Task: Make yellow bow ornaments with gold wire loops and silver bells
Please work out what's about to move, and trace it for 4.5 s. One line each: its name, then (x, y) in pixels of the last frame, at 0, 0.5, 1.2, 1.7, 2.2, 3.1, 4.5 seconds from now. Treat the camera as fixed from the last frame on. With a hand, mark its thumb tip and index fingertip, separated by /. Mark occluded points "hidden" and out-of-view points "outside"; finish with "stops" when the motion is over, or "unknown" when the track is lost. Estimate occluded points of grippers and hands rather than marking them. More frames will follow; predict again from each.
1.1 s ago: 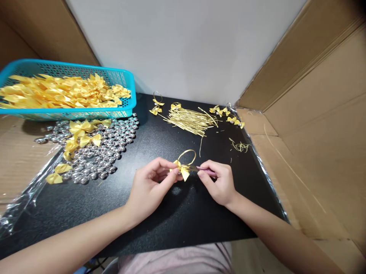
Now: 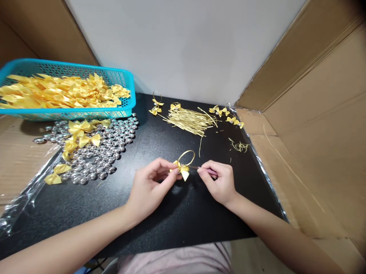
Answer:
yellow bow with gold wire loop: (182, 169) (169, 161) (176, 167) (187, 196) (187, 193) (180, 177) (196, 179)
pink thread snips: (204, 170) (234, 135) (236, 138) (238, 140) (238, 140) hidden hidden
single gold wire strand: (200, 147) (200, 147) (200, 147) (200, 147) (207, 145) (219, 141) (204, 150)
left hand: (181, 170)/(177, 171) (173, 162)/(165, 163) (174, 168)/(173, 169) (182, 199)/(188, 204) (181, 195)/(188, 200) (180, 176)/(177, 177) (192, 176)/(192, 179)
right hand: (199, 168)/(201, 176) (234, 136)/(234, 137) (234, 136)/(234, 135) (200, 162)/(195, 157) (209, 152)/(205, 142) (229, 144)/(219, 140) (227, 145)/(220, 143)

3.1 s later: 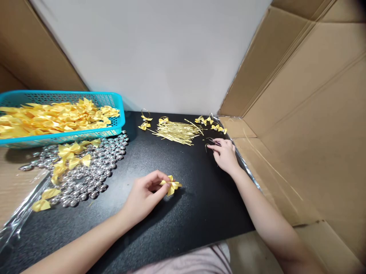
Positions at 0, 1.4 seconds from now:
yellow bow with gold wire loop: (172, 186) (186, 185)
single gold wire strand: (206, 148) (193, 158)
left hand: (171, 184)/(169, 186) (182, 183)/(182, 186)

